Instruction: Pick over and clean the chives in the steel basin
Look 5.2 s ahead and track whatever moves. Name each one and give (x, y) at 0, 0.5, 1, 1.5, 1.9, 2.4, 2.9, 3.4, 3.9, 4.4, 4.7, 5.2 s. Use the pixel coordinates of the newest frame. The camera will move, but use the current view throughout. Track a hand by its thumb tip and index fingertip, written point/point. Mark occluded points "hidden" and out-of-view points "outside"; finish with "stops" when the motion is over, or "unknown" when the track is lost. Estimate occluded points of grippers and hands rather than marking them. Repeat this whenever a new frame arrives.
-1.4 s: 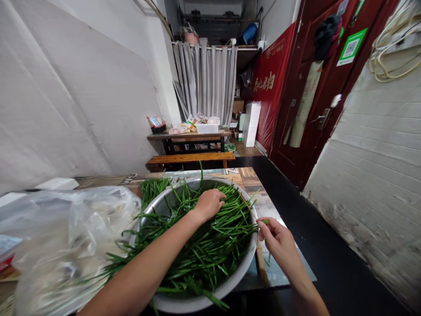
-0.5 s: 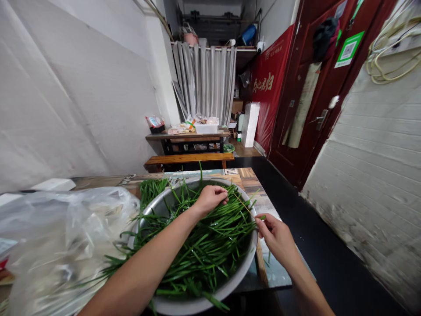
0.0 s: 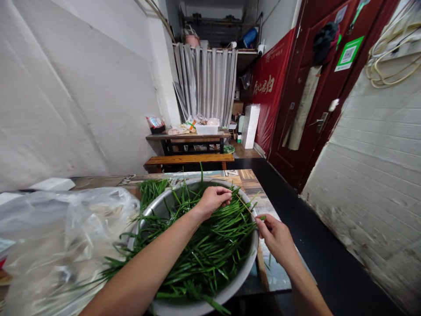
thin bamboo skewer: (247, 207) (247, 207) (246, 207) (247, 207) (247, 208) (247, 208) (250, 210) (255, 218) (253, 215) (251, 214) (254, 213) (249, 208)
left hand: (233, 196)/(233, 195) (234, 195)/(234, 195) (235, 193)/(234, 197) (235, 193)/(234, 197) (235, 194)/(234, 197) (236, 196)/(236, 197) (238, 196)/(238, 197) (251, 214)/(253, 216) (226, 206)/(226, 206) (238, 202)/(238, 202) (236, 191)/(236, 193) (235, 193)/(234, 191)
right hand: (257, 219)/(254, 222) (256, 220)/(253, 222) (256, 221)/(252, 221) (256, 220)/(253, 225) (257, 220)/(253, 225) (256, 221)/(255, 227) (261, 224)/(253, 218) (259, 221)/(254, 221) (261, 224)/(257, 223) (259, 225)/(261, 233) (261, 225)/(263, 235) (257, 222)/(258, 231)

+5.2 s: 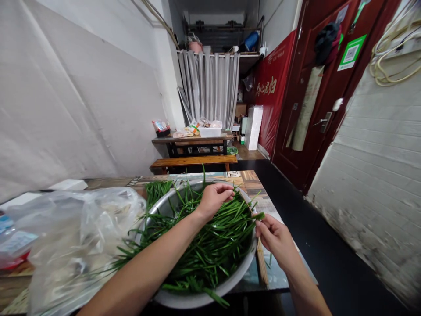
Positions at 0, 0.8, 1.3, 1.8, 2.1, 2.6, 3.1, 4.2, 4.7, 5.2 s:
bunch of green chives: (239, 230) (239, 230) (239, 229) (247, 232) (245, 198) (250, 238) hidden (235, 244) stops
thin bamboo skewer: (248, 207) (247, 207) (248, 208) (263, 211) (262, 164) (287, 204) hidden (246, 210) stops
left hand: (235, 193)/(234, 190) (236, 194)/(236, 192) (238, 197)/(242, 197) (231, 201)/(233, 199) (238, 220)/(245, 215) (184, 248)/(196, 241) (210, 230)/(208, 231) (235, 194)/(237, 192) (235, 197)/(237, 193) (234, 198)/(237, 194)
right hand: (256, 220)/(257, 229) (254, 221)/(256, 232) (255, 220)/(256, 227) (269, 218)/(265, 218) (271, 181)/(265, 176) (291, 224)/(287, 220) unknown

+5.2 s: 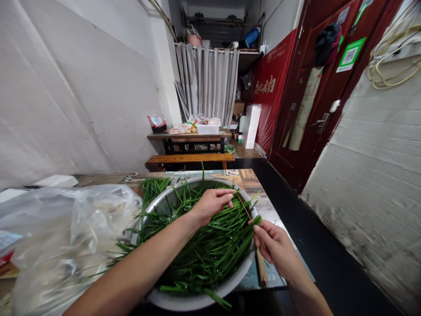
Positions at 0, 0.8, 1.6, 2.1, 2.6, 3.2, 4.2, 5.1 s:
thin bamboo skewer: (246, 209) (246, 210) (245, 210) (255, 216) (256, 215) (251, 213) (249, 213) (245, 209)
left hand: (235, 196)/(238, 193) (234, 195)/(237, 192) (234, 197)/(236, 195) (251, 225)/(259, 221) (223, 195)/(226, 196) (216, 191)/(217, 192) (220, 195)/(222, 195) (234, 195)/(235, 193)
right hand: (253, 225)/(257, 238) (253, 226)/(255, 236) (253, 227)/(252, 234) (256, 224)/(252, 223) (258, 225)/(255, 226) (256, 225)/(252, 225) (254, 226)/(250, 225) (251, 224)/(254, 231)

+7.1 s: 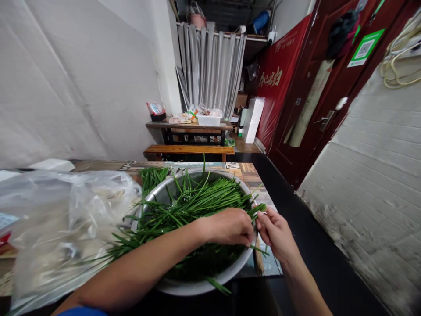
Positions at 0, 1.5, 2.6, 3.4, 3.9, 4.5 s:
bunch of green chives: (245, 221) (231, 237) stops
thin bamboo skewer: (255, 205) (246, 202) stops
left hand: (249, 251)/(253, 251) (238, 184)/(239, 184) (240, 186)/(240, 195) (241, 188)/(242, 184) stops
right hand: (257, 211)/(259, 219) (252, 218)/(253, 225) (253, 217)/(252, 223) (252, 217)/(254, 225) stops

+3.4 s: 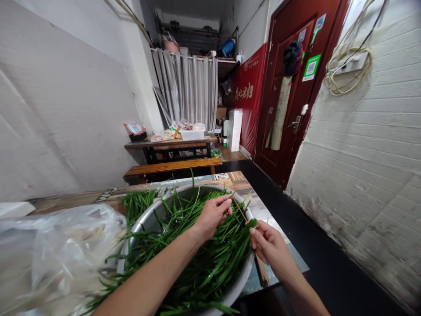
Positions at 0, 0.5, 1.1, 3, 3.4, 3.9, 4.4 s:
thin bamboo skewer: (242, 213) (241, 213) (243, 213) (249, 220) (248, 220) (248, 216) (247, 213)
right hand: (249, 227)/(252, 235) (249, 227)/(253, 236) (250, 227)/(252, 236) (255, 230)/(251, 232) (255, 231)/(250, 231) (256, 226)/(252, 228) (253, 221)/(250, 225)

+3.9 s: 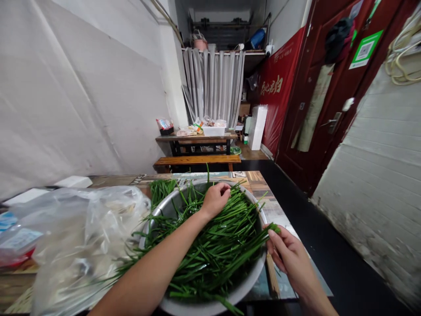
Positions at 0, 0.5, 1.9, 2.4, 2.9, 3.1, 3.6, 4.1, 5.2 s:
bunch of green chives: (246, 252) (247, 248) (245, 249) (246, 250) (248, 242) (252, 241) (254, 247) (247, 253) (248, 249)
thin bamboo skewer: (261, 219) (260, 215) (257, 215) (259, 215) (265, 214) (265, 215) (273, 223) (266, 220) (265, 219)
left hand: (230, 191)/(233, 189) (241, 193)/(244, 191) (244, 198)/(247, 194) (246, 199)/(249, 195) (259, 218)/(266, 216) (264, 226)/(271, 225) (268, 253)/(270, 260) (227, 198)/(228, 196) (222, 191)/(227, 188)
right hand: (268, 231)/(264, 232) (266, 226)/(263, 229) (265, 227)/(263, 236) (265, 226)/(266, 240) (268, 219)/(264, 220) (269, 220)/(265, 215) (282, 235)/(283, 245) (271, 229)/(274, 245) (270, 230)/(270, 242)

